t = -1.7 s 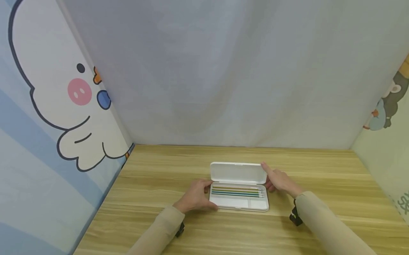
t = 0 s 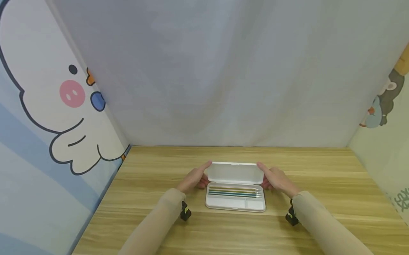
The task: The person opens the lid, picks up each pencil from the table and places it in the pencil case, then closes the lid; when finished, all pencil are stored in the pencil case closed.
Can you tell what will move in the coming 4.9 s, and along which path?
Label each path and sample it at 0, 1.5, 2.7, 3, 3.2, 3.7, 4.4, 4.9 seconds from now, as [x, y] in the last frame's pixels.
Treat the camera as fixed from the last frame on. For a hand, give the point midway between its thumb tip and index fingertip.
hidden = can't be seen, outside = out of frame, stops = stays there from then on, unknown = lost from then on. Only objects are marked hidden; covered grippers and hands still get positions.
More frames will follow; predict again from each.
left hand: [208, 168] [210, 177] [212, 190] stops
right hand: [254, 170] [254, 177] [257, 190] stops

